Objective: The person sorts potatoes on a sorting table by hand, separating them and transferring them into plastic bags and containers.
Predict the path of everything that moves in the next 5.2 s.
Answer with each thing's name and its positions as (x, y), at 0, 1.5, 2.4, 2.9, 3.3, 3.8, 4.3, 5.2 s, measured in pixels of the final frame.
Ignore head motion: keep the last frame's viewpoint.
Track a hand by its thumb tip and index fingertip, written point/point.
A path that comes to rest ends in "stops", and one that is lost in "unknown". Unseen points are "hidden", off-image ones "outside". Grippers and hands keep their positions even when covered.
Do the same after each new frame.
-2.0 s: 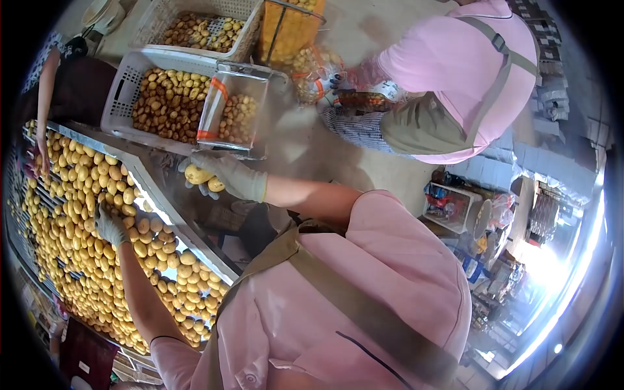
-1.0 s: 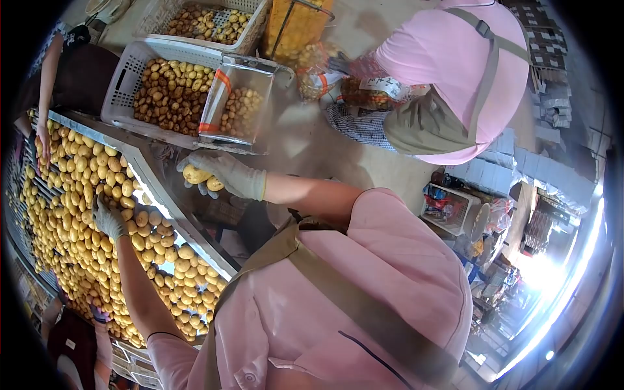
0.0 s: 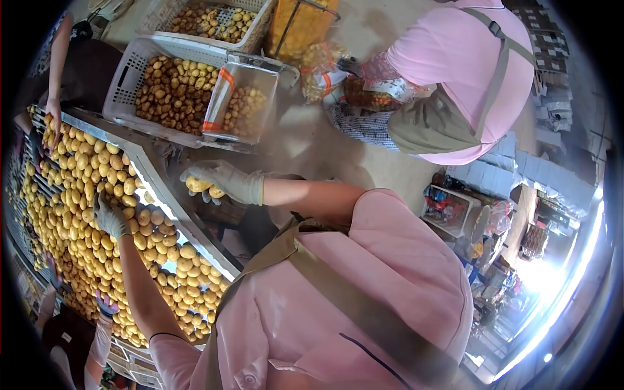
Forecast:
handful of yellow potatoes: (204, 185) (204, 185) (201, 156) (189, 191) (243, 110) (228, 92) (196, 144) (196, 201)
yellow potato: hidden hidden (96, 202) (122, 209) (150, 217) (199, 227) hidden hidden
left hand: (108, 202)/(102, 189) (108, 203)/(102, 190) (98, 207)/(92, 199) (161, 221)/(170, 213) (206, 234)/(213, 228) (199, 231)/(195, 210) (183, 220)/(185, 205) (185, 220)/(187, 205)
right hand: (196, 180)/(185, 182) (193, 168)/(188, 181) (208, 121)/(183, 146) (178, 180)/(171, 183) (244, 92)/(235, 101) (211, 103)/(208, 75) (189, 172)/(179, 148) (200, 215)/(177, 199)

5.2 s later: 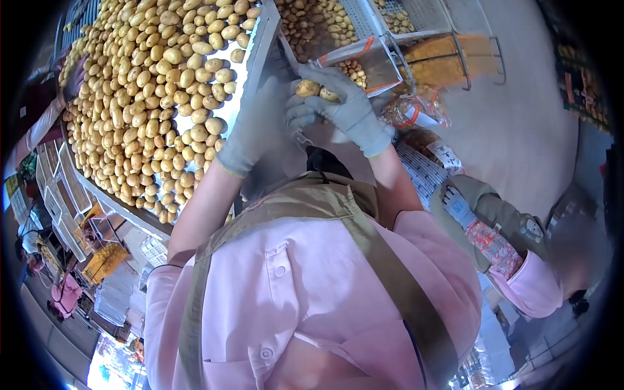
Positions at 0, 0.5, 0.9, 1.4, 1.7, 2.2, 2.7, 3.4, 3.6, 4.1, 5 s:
handful of yellow potatoes: (318, 91) (326, 91) (313, 129) (320, 150) (320, 141) (350, 94) (334, 100) hidden hidden hidden hidden
left hand: (291, 93)/(303, 86) (284, 93)/(299, 89) (300, 105)/(300, 90) (276, 97)/(287, 101) (325, 98)/(321, 74) (287, 110)/(292, 100) (283, 120)/(287, 112) (289, 130)/(296, 124) (294, 132)/(303, 129) (238, 171)/(242, 162) (201, 209)/(189, 216)
right hand: (307, 103)/(304, 74) (321, 88)/(309, 80) (315, 95)/(298, 111) (305, 135)/(303, 145) (315, 129)/(310, 138) (344, 106)/(347, 69) (324, 116)/(325, 85) (328, 87)/(324, 78) (370, 93)/(361, 87) (230, 69)/(228, 60) (174, 69)/(167, 64)

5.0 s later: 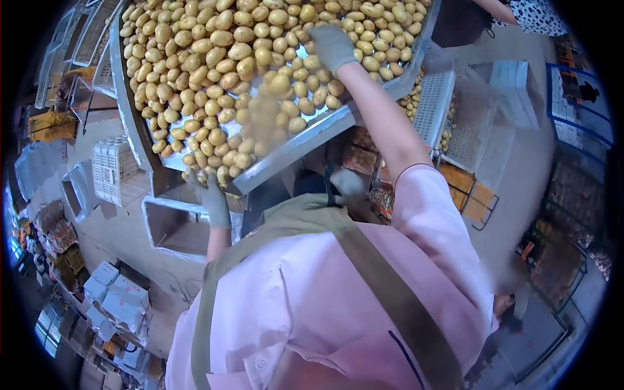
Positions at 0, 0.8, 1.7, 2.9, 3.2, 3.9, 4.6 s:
handful of small yellow potatoes: hidden hidden (327, 109) (386, 135) (382, 158) (407, 178) hidden
yellow potato: hidden hidden hidden (274, 102) (309, 122) hidden hidden
left hand: (211, 172)/(191, 168) (299, 31)/(298, 31) (298, 67)/(315, 52) (278, 83)/(286, 81) (315, 134)/(315, 115) (265, 129)/(266, 119) (217, 186)/(192, 172)
right hand: (311, 41)/(310, 30) (351, 68)/(346, 64) (320, 105)/(317, 93) (367, 140)/(381, 122) (386, 141)/(370, 146) (402, 177)/(405, 169) (250, 166)/(237, 141)

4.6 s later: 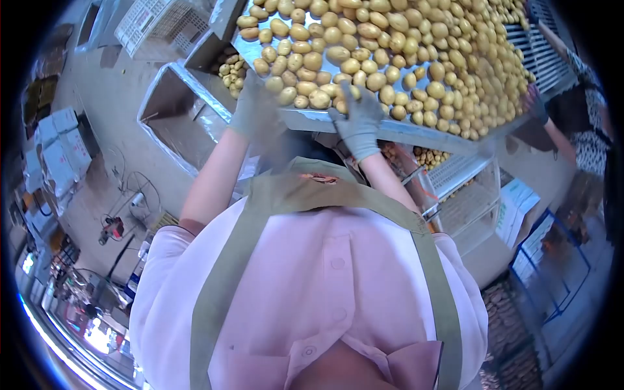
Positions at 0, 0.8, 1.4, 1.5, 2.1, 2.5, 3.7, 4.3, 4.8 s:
left hand: (286, 103)/(278, 72) (246, 64)/(228, 52) (265, 82)/(265, 62) (255, 92)/(250, 72) (227, 89)/(227, 80) (249, 62)/(237, 45) (349, 15)/outside (388, 60)/(397, 51) (379, 39)/(378, 33)
right hand: (331, 111)/(342, 83) (316, 29)/(310, 31) (268, 45)/(274, 38) (255, 31)/(255, 12) (363, 109)/(387, 72) (303, 39)/(306, 12) (394, 64)/(400, 48) (410, 91)/(405, 80) (437, 134)/(432, 120)

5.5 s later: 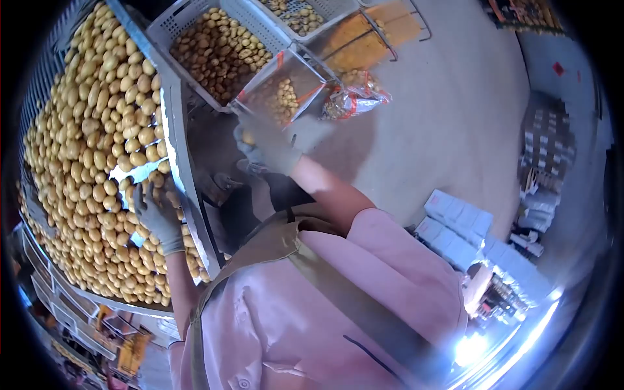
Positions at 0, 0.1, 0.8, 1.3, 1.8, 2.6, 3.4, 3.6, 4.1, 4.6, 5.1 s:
small yellow potato: (248, 137) (258, 131) (311, 99) hidden hidden hidden hidden hidden hidden hidden hidden
left hand: (159, 193)/(150, 182) (181, 176)/(172, 160) (207, 126)/(203, 110) (205, 141)/(192, 115) (209, 140)/(192, 116) (201, 139)/(186, 117) (215, 125)/(201, 109) (217, 121)/(199, 111) (224, 128)/(218, 111) (203, 257)/(198, 252) (191, 285)/(190, 279)
right hand: (242, 114)/(237, 132) (255, 107)/(253, 119) (314, 105)/(312, 93) (375, 106)/(373, 114) (374, 102)/(377, 93) (361, 90)/(363, 90) (357, 92)/(363, 88) (357, 97)/(359, 92) (332, 163)/(332, 162) (178, 183)/(177, 174) (172, 271)/(167, 270)

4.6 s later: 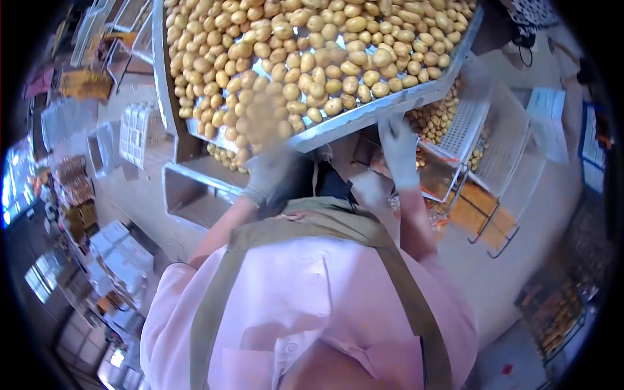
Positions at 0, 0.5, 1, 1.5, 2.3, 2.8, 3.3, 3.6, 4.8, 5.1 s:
handful of brown blemished potatoes: hidden hidden hidden hidden hidden hidden (396, 8) (401, 18) (469, 106) (481, 130)
left hand: (289, 157)/(292, 150) (233, 145)/(229, 139) (273, 100)/(266, 86) (340, 46)/(340, 43) (324, 76)/(312, 67) outside outside outside (432, 91)/(438, 80) (479, 139)/(496, 115)
right hand: (380, 124)/(383, 118) (251, 121)/(250, 114) (376, 46)/(388, 37) (362, 74)/(363, 65) (336, 65)/(339, 47) (405, 38)/(400, 36) (388, 6)/(399, 0) (394, 14)/(401, 7) (437, 92)/(435, 85) (481, 140)/(479, 126)

